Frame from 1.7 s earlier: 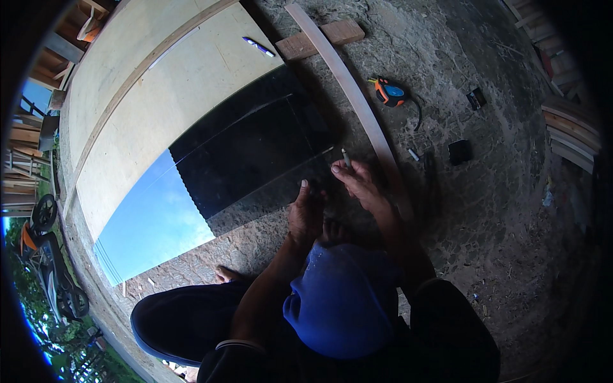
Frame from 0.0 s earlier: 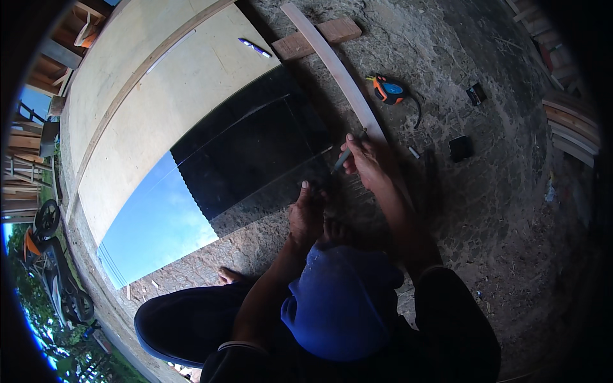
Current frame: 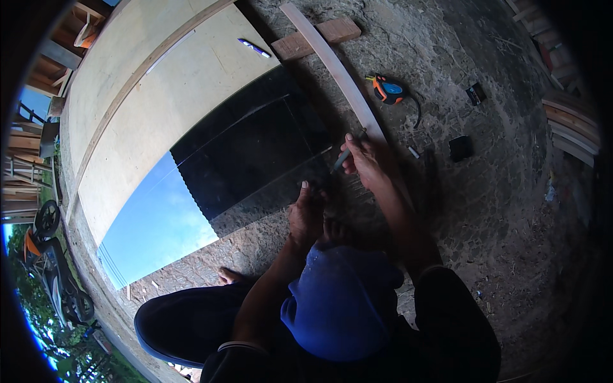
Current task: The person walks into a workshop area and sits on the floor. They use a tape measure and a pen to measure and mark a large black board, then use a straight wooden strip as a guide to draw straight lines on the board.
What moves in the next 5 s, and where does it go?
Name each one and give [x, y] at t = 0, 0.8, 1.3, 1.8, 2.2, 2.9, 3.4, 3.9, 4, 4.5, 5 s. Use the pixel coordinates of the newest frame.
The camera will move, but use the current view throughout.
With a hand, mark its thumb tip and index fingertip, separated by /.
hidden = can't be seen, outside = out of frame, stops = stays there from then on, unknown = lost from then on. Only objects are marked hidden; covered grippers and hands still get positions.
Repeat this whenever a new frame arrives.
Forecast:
grey pen-shaped glass cutter: [346, 155] [347, 150] [347, 148] [340, 164] [340, 163] [367, 137] [345, 84] [321, 65] [315, 58] [297, 36] [300, 30]
narrow tinted glass strip: hidden hidden hidden hidden hidden [327, 88] [287, 47] [254, 39] [249, 37] [233, 27] [232, 22]
long tinted glass pane: [222, 179] [223, 175] [224, 176] [223, 176] [223, 176] [199, 198] stops
left hand: [303, 182]/[314, 181] [303, 180]/[314, 179] [303, 179]/[313, 179] [304, 180]/[317, 178] [304, 180]/[320, 177] [351, 211]/[355, 213] [222, 243]/[222, 239] [212, 251]/[220, 248] [218, 255]/[225, 252] [220, 266]/[228, 262] [223, 265]/[230, 261]
right hand: [349, 134]/[343, 148] [348, 130]/[344, 143] [349, 129]/[345, 142] [327, 172]/[331, 173] [327, 172]/[330, 171] [346, 132]/[347, 131] [320, 80]/[326, 80] [296, 60]/[303, 62] [289, 56]/[296, 57] [278, 40]/[284, 39] [286, 28]/[286, 27]

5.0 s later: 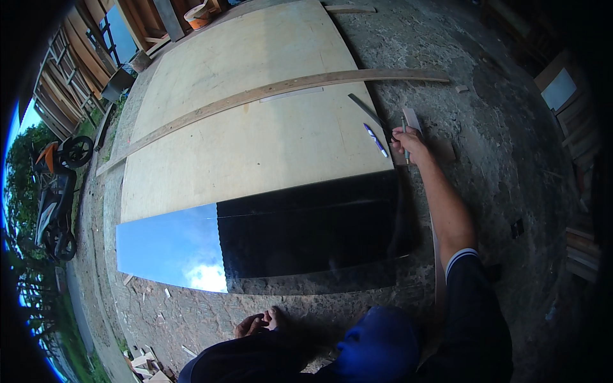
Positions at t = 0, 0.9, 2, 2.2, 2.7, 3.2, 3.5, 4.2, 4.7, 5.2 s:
grey pen-shaped glass cutter: [405, 139] hidden [412, 261] [409, 258] [419, 253] [413, 251] [411, 251] [406, 255] [402, 252] [395, 253]
long tinted glass pane: [257, 252] [257, 252] [236, 248] [223, 251] [225, 247] [219, 245] [217, 243] [212, 236] [210, 235] [221, 235]
left hand: [259, 317]/[265, 315] [220, 286]/[225, 284] [210, 276]/[215, 275] [202, 281]/[208, 278] [200, 276]/[205, 273] [198, 275]/[202, 272] [195, 269]/[199, 266] [187, 259]/[191, 256] [185, 256]/[188, 254] [178, 252]/[181, 250]
right hand: [396, 132]/[395, 130] [419, 247]/[423, 244] [399, 264]/[403, 264] [396, 262]/[401, 263] [405, 256]/[408, 259] [402, 254]/[403, 257] [399, 256]/[402, 259] [393, 260]/[396, 260] [390, 256]/[394, 256] [386, 254]/[390, 256]

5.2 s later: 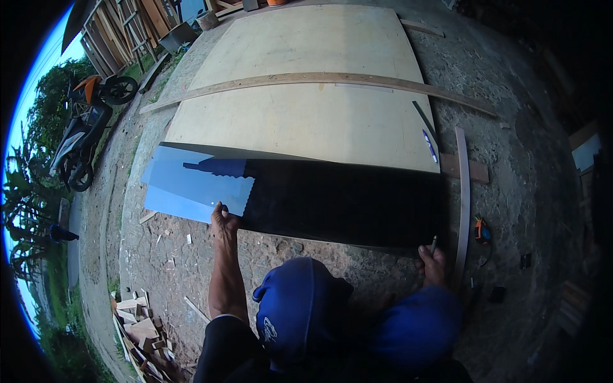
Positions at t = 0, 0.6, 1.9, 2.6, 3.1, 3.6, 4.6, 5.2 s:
grey pen-shaped glass cutter: [432, 248] [456, 233] [445, 210] [435, 173] [431, 163] [454, 133] [466, 175] [441, 245]
narrow tinted glass strip: [424, 120] [424, 120] [424, 120] [424, 120] [424, 120] [435, 125] [445, 153] [446, 213]
long tinted glass pane: [283, 191] [276, 169] [274, 143] [291, 127] [299, 128] [327, 124] stops
left hand: [223, 201]/[227, 199] [222, 182]/[231, 175] [227, 151]/[226, 147] [227, 138]/[226, 132] [219, 143]/[226, 143] [232, 157]/[220, 145] [356, 179]/[364, 166] [430, 223]/[439, 205]
right hand: [425, 246]/[427, 250] [449, 218]/[450, 221] [440, 192]/[442, 196] [424, 159]/[428, 164] [420, 156]/[423, 164] [447, 136]/[453, 140] [452, 176]/[454, 178] [441, 248]/[445, 249]

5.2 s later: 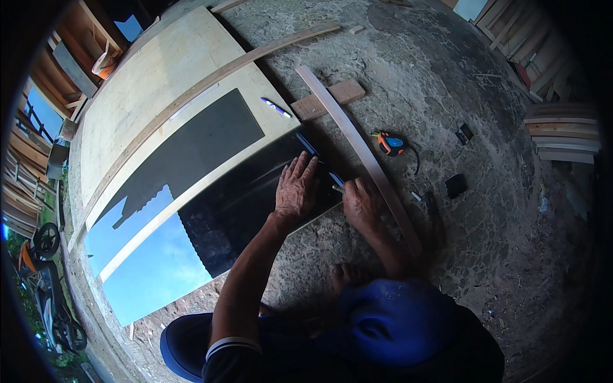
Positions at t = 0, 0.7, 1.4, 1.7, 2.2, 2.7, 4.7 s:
grey pen-shaped glass cutter: [340, 191] [360, 200] stops
narrow tinted glass strip: [319, 161] [328, 173] [324, 169] [321, 167] [321, 168] [318, 170] [324, 170]
left hand: [312, 180]/[309, 157] [322, 181]/[313, 158] [323, 178]/[314, 155] [295, 158]/[279, 139] [286, 158]/[269, 140] [313, 165]/[297, 143] unknown

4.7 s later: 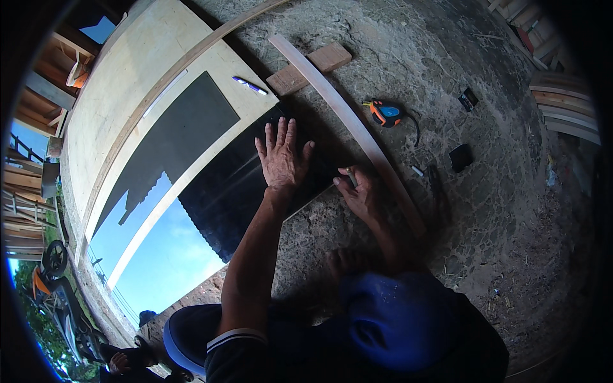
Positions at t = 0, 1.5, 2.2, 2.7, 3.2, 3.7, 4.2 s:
grey pen-shaped glass cutter: [352, 179] [224, 117] [210, 125] stops
narrow tinted glass strip: [312, 150] hidden hidden [304, 133] stops
purple and white marker pen: [250, 85] [250, 85] [243, 73] [262, 84] [268, 98] [269, 102] [266, 103]
right hand: [336, 179]/[342, 172] [213, 143]/[203, 144] [256, 79]/[250, 78] [267, 87]/[270, 83] [271, 99]/[275, 94] stops

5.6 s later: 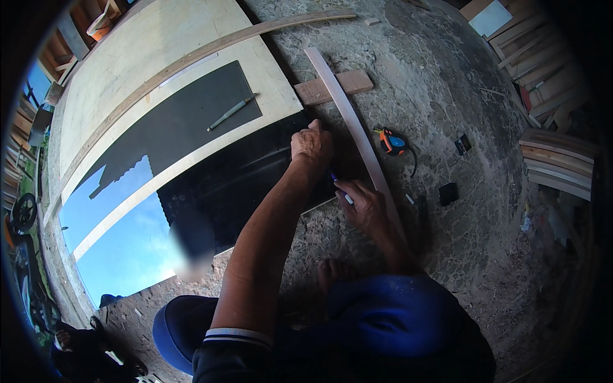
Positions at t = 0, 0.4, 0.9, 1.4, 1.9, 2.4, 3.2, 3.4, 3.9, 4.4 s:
narrow tinted glass strip: [322, 153] [322, 154] [323, 153] [323, 155] [324, 147] [291, 81] [262, 80] [268, 78] stops
purple and white marker pen: [342, 189] [347, 199] [349, 197] [344, 173] [349, 168] [328, 99] [282, 83] [301, 81] [384, 184] [377, 191]
pale straight wooden strip: [360, 137] [360, 137] [360, 137] [360, 137] [360, 137] [360, 137] [360, 137] [360, 137] [367, 143] [364, 152]
left hand: [329, 152]/[321, 145] [323, 143]/[320, 142] [323, 143]/[321, 142] [329, 152]/[319, 142] [271, 150]/[268, 138] [316, 215]/[324, 198] [312, 239]/[320, 222] [316, 240]/[325, 222] [306, 207]/[312, 190] [306, 187]/[313, 175]
right hand: [340, 193]/[338, 182] [344, 200]/[344, 192] [344, 196]/[345, 190] [341, 179]/[347, 174] [341, 175]/[345, 173] [315, 109]/[318, 109] [280, 89]/[284, 89] [298, 85]/[301, 85] [375, 189]/[384, 178] [372, 197]/[381, 184]

